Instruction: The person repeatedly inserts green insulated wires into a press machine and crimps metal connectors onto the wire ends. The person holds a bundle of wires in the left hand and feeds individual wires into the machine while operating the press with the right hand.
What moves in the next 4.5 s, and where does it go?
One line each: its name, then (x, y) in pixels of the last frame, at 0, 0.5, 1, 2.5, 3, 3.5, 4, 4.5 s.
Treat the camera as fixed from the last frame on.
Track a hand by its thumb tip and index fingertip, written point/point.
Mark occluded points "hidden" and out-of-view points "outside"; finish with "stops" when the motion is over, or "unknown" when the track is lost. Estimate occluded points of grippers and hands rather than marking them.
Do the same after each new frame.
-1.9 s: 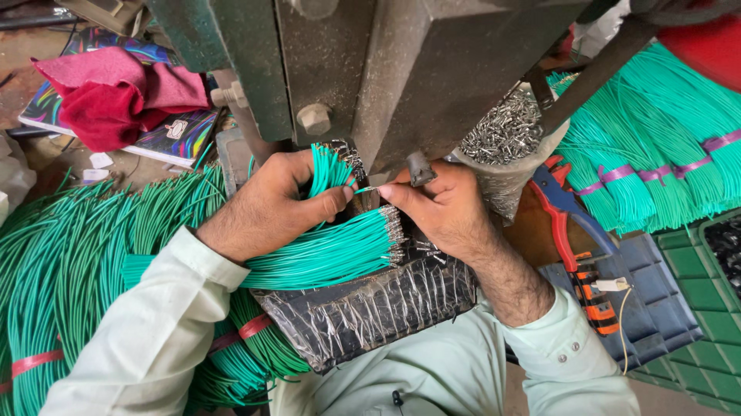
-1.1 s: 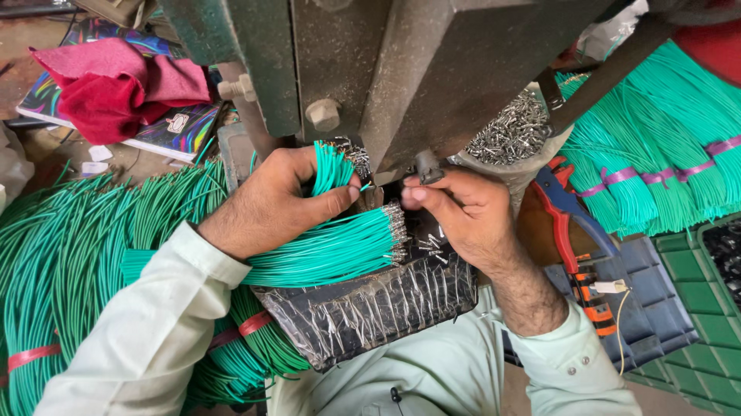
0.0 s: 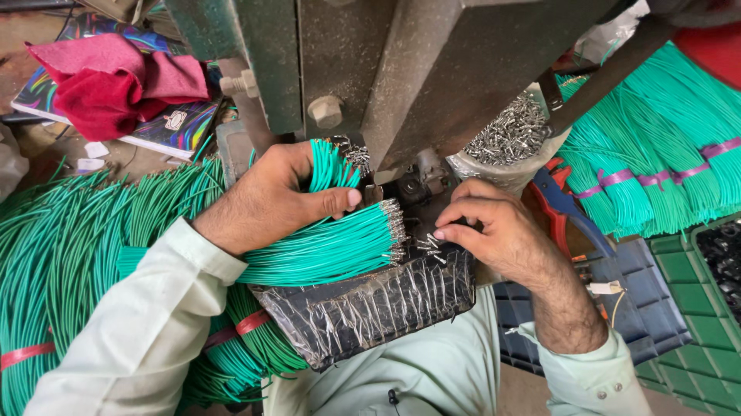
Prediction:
left hand: (355, 200)/(350, 195) (353, 193)/(346, 200) (353, 192)/(347, 197) (359, 201)/(363, 193) (352, 191)/(351, 199) (359, 216)/(354, 197) (355, 201)/(352, 188) (356, 198)/(348, 189)
right hand: (441, 232)/(444, 224) (403, 186)/(404, 183) (392, 188)/(398, 191) (390, 187)/(399, 191) (396, 203)/(393, 194) (427, 216)/(425, 206) (395, 187)/(401, 189) (390, 188)/(398, 190)

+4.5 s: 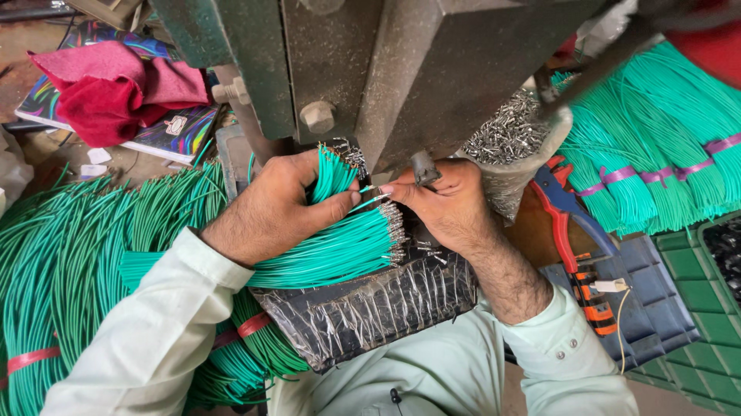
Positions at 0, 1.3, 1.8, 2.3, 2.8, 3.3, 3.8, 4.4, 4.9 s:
bundle of green wires with stripped ends: (332, 176) (332, 175) (330, 174) (333, 174) (336, 182) (332, 174) (332, 175) (336, 190) (333, 177)
left hand: (354, 200)/(347, 191) (352, 208)/(353, 192) (347, 205)/(352, 193) (346, 205)/(352, 192) (352, 214)/(354, 196) (351, 202)/(354, 193) (344, 199)/(348, 189) (351, 229)/(363, 213) (352, 204)/(347, 194)
right hand: (389, 189)/(397, 191) (403, 187)/(403, 183) (391, 188)/(394, 192) (394, 186)/(395, 190) (424, 229)/(418, 217) (405, 191)/(402, 185) (391, 187)/(392, 185) (449, 236)/(444, 225) (406, 190)/(405, 186)

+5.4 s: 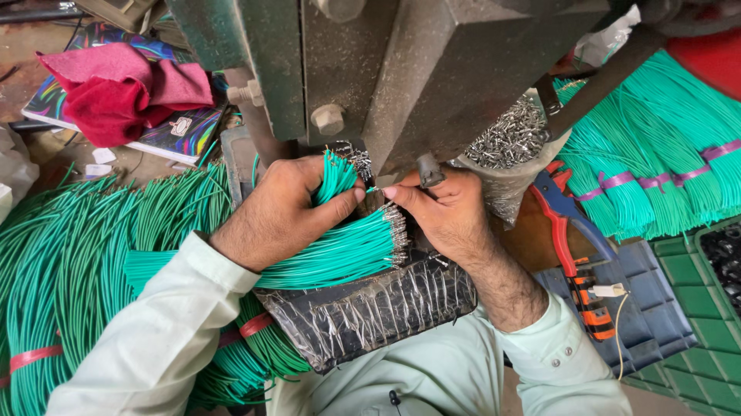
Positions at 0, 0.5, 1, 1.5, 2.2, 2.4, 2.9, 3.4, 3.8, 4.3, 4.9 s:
bundle of green wires with stripped ends: (336, 178) (333, 179) (334, 174) (334, 175) (341, 186) (340, 176) (336, 176) (334, 175) (345, 191) (348, 213) (335, 178)
left hand: (358, 198)/(353, 191) (359, 203)/(354, 193) (360, 202)/(354, 198) (358, 198)/(355, 195) (363, 220)/(358, 199) (360, 203)/(357, 197) (353, 199)/(350, 192) (352, 199)/(351, 191) (355, 218)/(352, 204) (359, 237)/(355, 212) (352, 210)/(359, 200)
right hand: (394, 193)/(397, 195) (407, 216)/(400, 206) (427, 206)/(422, 200) (394, 190)/(397, 192) (431, 231)/(424, 219) (435, 231)/(432, 223) (401, 189)/(402, 186) (392, 193)/(397, 196) (477, 150)/(475, 137) (513, 128)/(508, 119) (443, 255)/(436, 246)

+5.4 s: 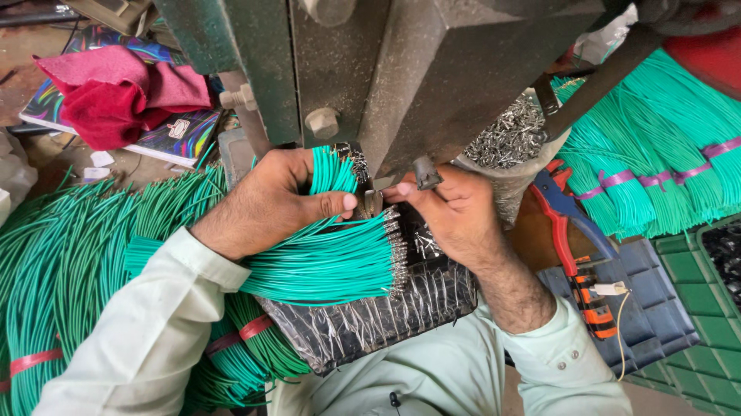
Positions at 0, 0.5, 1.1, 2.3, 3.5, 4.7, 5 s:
left hand: (355, 206)/(359, 195) (356, 201)/(357, 204) (358, 212)/(360, 201) (351, 202)/(353, 200) (351, 196)/(351, 202) (350, 198)/(339, 213) (354, 198)/(358, 200)
right hand: (404, 191)/(401, 186) (392, 193)/(394, 195) (422, 233)/(417, 217) (396, 197)/(399, 196) (393, 192)/(390, 188) (392, 198)/(389, 193) (388, 201)/(388, 199)

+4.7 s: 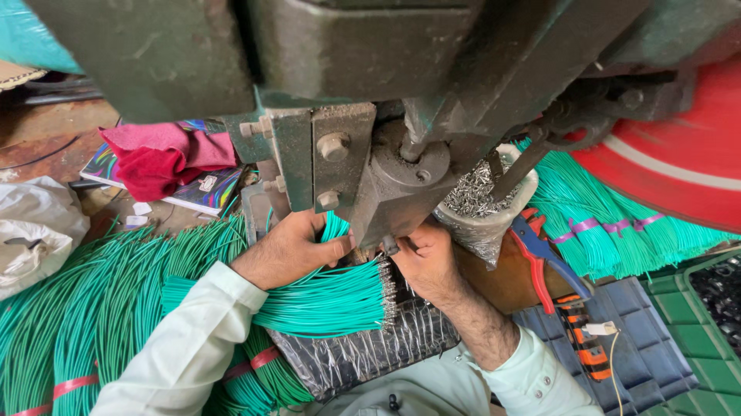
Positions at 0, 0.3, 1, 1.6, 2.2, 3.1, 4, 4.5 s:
bundle of green wires with stripped ends: (335, 228) (335, 224) (338, 225) (338, 230) (325, 245) (338, 223) stops
left hand: (350, 243)/(340, 255) (352, 243)/(356, 244) (349, 243)/(353, 238) (348, 248)/(355, 241) (339, 264)/(341, 267) (352, 246)/(356, 244) (351, 242)/(352, 241) (355, 251)/(356, 245)
right hand: (385, 242)/(382, 238) (381, 245)/(382, 243) (435, 268)/(434, 259) (392, 247)/(394, 245) (382, 246)/(382, 243) (423, 269)/(421, 259) (378, 236)/(375, 232) (387, 249)/(380, 243)

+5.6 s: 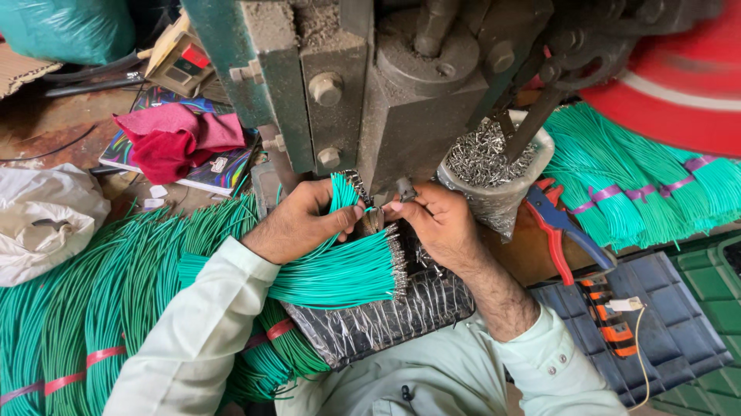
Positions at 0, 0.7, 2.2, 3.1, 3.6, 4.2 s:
right hand: (395, 206)/(394, 204) (402, 225)/(395, 216) (397, 223)/(391, 214) (431, 234)/(428, 229) (394, 208)/(390, 204) (396, 222)/(391, 215)

